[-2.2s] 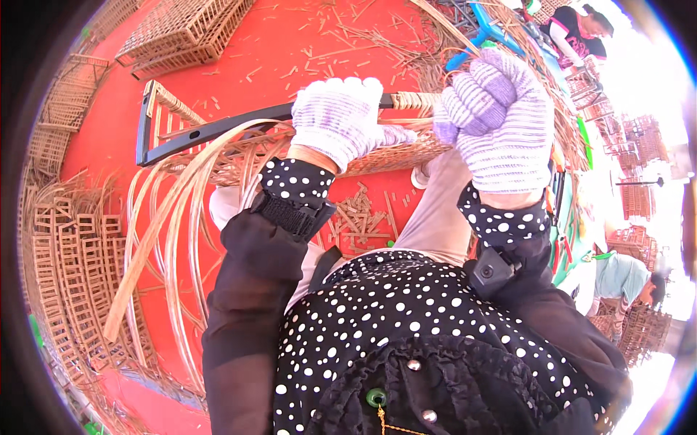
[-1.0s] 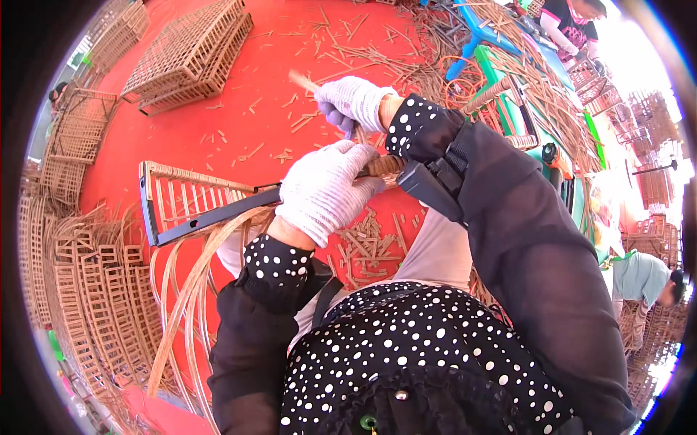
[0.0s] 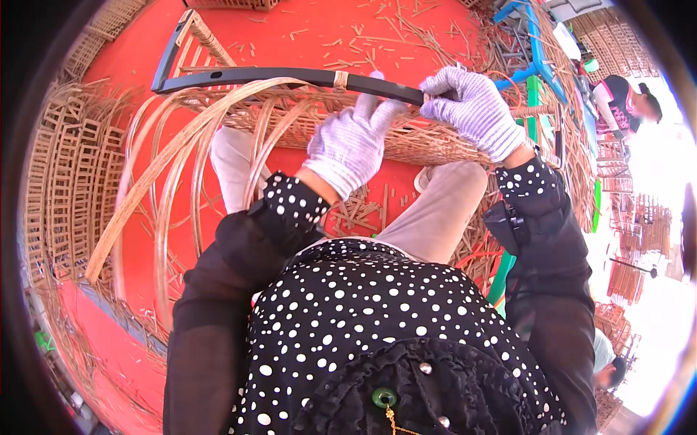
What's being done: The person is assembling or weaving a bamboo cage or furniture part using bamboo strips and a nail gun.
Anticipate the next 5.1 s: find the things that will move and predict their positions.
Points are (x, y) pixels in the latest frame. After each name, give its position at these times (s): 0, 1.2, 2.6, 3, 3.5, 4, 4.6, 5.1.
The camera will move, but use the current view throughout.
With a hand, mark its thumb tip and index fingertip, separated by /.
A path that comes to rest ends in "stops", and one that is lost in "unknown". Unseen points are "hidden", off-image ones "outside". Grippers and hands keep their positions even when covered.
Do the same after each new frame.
woven panel with black metal frame: (359, 103) (375, 113) (368, 114) (381, 125) (376, 120) (369, 120) (388, 113) (381, 120)
bamboo strip: (419, 103) (411, 107) (404, 116) (413, 100) (401, 77) (402, 125) (391, 105) (375, 83)
left hand: (380, 134)/(394, 103) (400, 104)/(403, 119) (411, 129)/(404, 109) (426, 109)/(398, 100) (402, 66)/(389, 45) (402, 132)/(394, 157) (400, 132)/(408, 91) (384, 106)/(377, 106)
right hand: (421, 108)/(423, 92) (416, 106)/(413, 89) (407, 117)/(410, 104) (408, 129)/(416, 107) (394, 118)/(401, 99) (399, 124)/(400, 102) (386, 120)/(408, 105) (384, 138)/(402, 116)

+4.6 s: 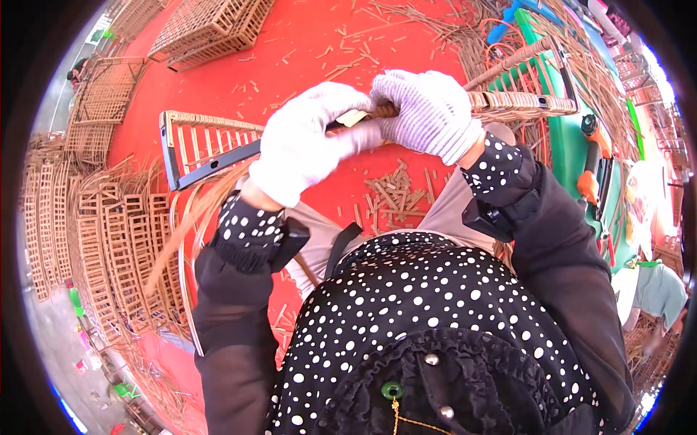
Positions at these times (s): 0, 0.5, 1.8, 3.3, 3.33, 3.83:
woven panel with black metal frame: (359, 120) (360, 127) (359, 119) (342, 135) (343, 135) (376, 109)
orange nail gun: (596, 156) (596, 156) (620, 155) (472, 92) (474, 96) (610, 159)
bamboo strip: (354, 114) (339, 96) (364, 72) (379, 68) (380, 68) (357, 90)
left hand: (372, 134)/(364, 94) (355, 114)/(352, 115) (374, 103)/(367, 110) (393, 101)/(377, 109) (393, 99)/(378, 107) (358, 122)/(368, 100)
right hand: (364, 125)/(380, 101) (368, 142)/(380, 114) (626, 162)/(622, 155) (495, 172)/(486, 121) (495, 176)/(487, 126) (605, 156)/(603, 160)

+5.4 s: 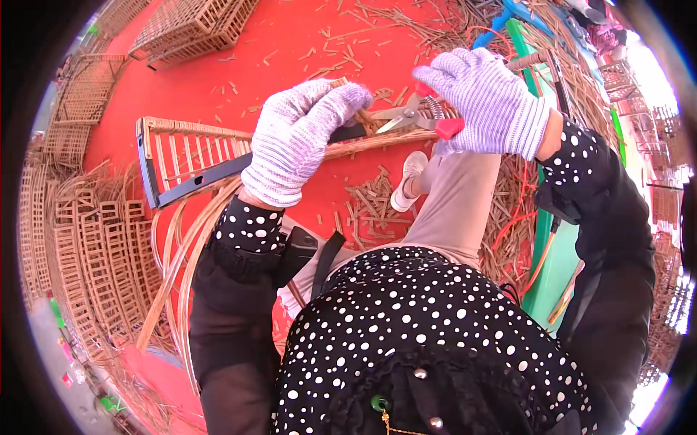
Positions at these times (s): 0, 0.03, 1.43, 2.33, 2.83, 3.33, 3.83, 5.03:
woven panel with black metal frame: (354, 136) (351, 137) (357, 125) (338, 141) (347, 135) (355, 147) (348, 150) (334, 125)
red-handled snips: (427, 115) (424, 115) (588, 247) (588, 247) (588, 247) hidden hidden hidden
bamboo strip: hidden hidden (354, 68) (419, 65) (409, 25) (381, 43) (340, 21) (383, 111)
left hand: (349, 95)/(360, 100) (350, 95)/(362, 100) (351, 33)/(366, 14) (379, 138)/(343, 100) (390, 149)/(352, 116) (405, 149)/(365, 123) (392, 157)/(387, 114) (405, 149)/(398, 141)
right hand: (445, 134)/(428, 69) (440, 135)/(422, 68) (341, 62)/(333, 59) (448, 61)/(478, 113) (450, 41)/(471, 89) (462, 43)/(474, 102) (349, 17)/(350, 31) (390, 107)/(374, 89)

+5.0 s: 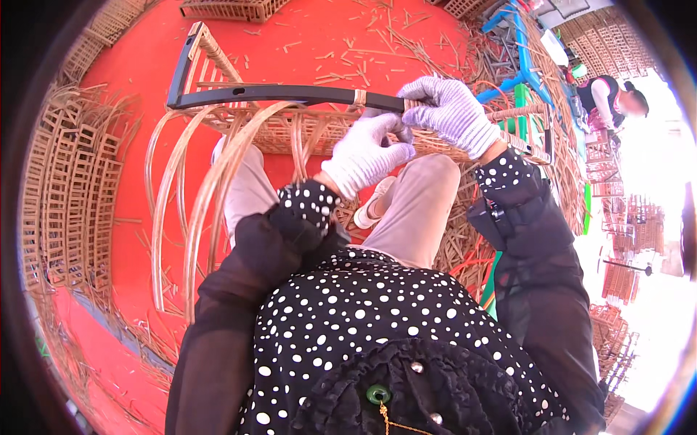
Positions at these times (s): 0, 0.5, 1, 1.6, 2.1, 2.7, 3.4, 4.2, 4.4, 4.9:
woven panel with black metal frame: (354, 116) (378, 136) (377, 134) (363, 132) (370, 138) (365, 138) (369, 136) (413, 149) (420, 141) (391, 144)
orange nail gun: (550, 213) (550, 213) (550, 213) (550, 213) (550, 213) (550, 213) (550, 213) (545, 227) (545, 229) (549, 220)
bamboo strip: (401, 120) (422, 86) (398, 63) (385, 148) (379, 101) (361, 108) (364, 111) (377, 92) (397, 91) (394, 95)
left hand: (409, 157)/(404, 149) (434, 78)/(430, 65) (417, 77)/(406, 52) (406, 167)/(399, 170) (382, 111)/(367, 99) (402, 172)/(382, 138) (360, 123)/(357, 78) (384, 135)/(374, 140) (405, 133)/(401, 134) (395, 134)/(388, 135)
right hand: (408, 118)/(401, 98) (404, 136)/(412, 103) (392, 137)/(398, 118) (391, 138)/(391, 116) (384, 149)/(391, 121) (386, 147)/(386, 127) (368, 142)/(389, 132) (528, 158)/(535, 155) (546, 225)/(552, 229) (541, 217)/(543, 218)

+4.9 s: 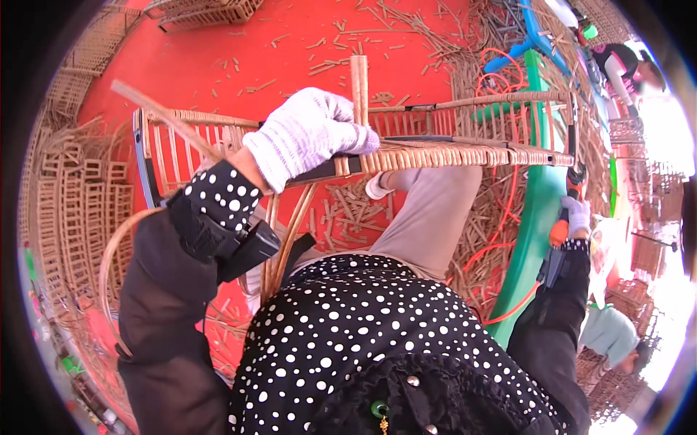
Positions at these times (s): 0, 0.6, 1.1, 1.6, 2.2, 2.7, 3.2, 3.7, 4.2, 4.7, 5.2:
woven panel with black metal frame: (365, 152) (343, 156) (331, 164) (335, 170) (385, 136) (438, 141) (452, 135) (455, 135) (432, 141) (434, 130) (429, 146)
orange nail gun: (572, 201) (536, 242) (507, 229) (491, 225) (518, 219) (552, 210) (566, 200) stops
bamboo strip: (359, 92) (376, 87) (375, 90) (378, 94) (343, 88) hidden hidden hidden (337, 212) (314, 165) (321, 199)
left hand: (366, 141)/(362, 141) (386, 146)/(365, 143) (394, 149)/(365, 148) (389, 157)/(365, 151) (349, 139)/(347, 139) (328, 147)/(342, 127) (307, 161)/(345, 141) (323, 165)/(351, 145) (349, 179)/(369, 165) (333, 142)/(349, 123) (328, 169)/(347, 152)
right hand: (563, 198)/(565, 199) (514, 289)/(523, 267) (492, 277)/(491, 252) (481, 296)/(469, 255) (500, 255)/(506, 228) (542, 202)/(558, 208) (633, 192)/(653, 196) unknown

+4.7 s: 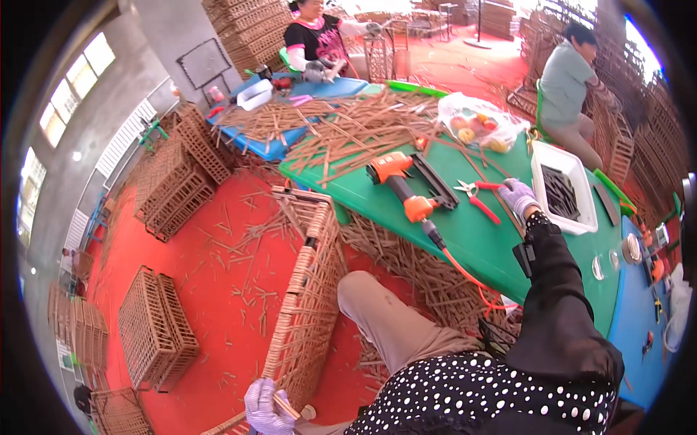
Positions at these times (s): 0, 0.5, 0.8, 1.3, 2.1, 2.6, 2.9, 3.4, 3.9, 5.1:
woven panel with black metal frame: (300, 332) (309, 338) (308, 345) (293, 371) (279, 390) (281, 384) (285, 374) (288, 378) (292, 380) (293, 383)
red-handled snips: (479, 196) (482, 201) (476, 170) (303, 307) (282, 369) (465, 181) (469, 250) (469, 250) (469, 250) hidden
bamboo strip: (285, 406) (308, 410) (302, 407) (255, 385) (243, 368) hidden hidden hidden hidden hidden
bamboo strip: hidden hidden hidden hidden outside outside outside (253, 363) (230, 434) (224, 363)
left hand: (281, 390)/(272, 382) (297, 397)/(287, 388) (302, 395)/(289, 388) (276, 388)/(278, 389) (257, 375)/(265, 370) (284, 411)/(264, 391) (288, 390)/(264, 381) (297, 374)/(276, 377) (304, 378)/(277, 378) (312, 378)/(294, 372)
right hand: (499, 189)/(504, 185) (484, 219)/(490, 184) (471, 182)/(481, 173) (338, 288)/(312, 267) (311, 340)/(287, 327) (455, 191)/(461, 161) (352, 295)/(325, 278) (255, 304)/(263, 327) (238, 371)/(271, 385) (249, 361)/(258, 358)

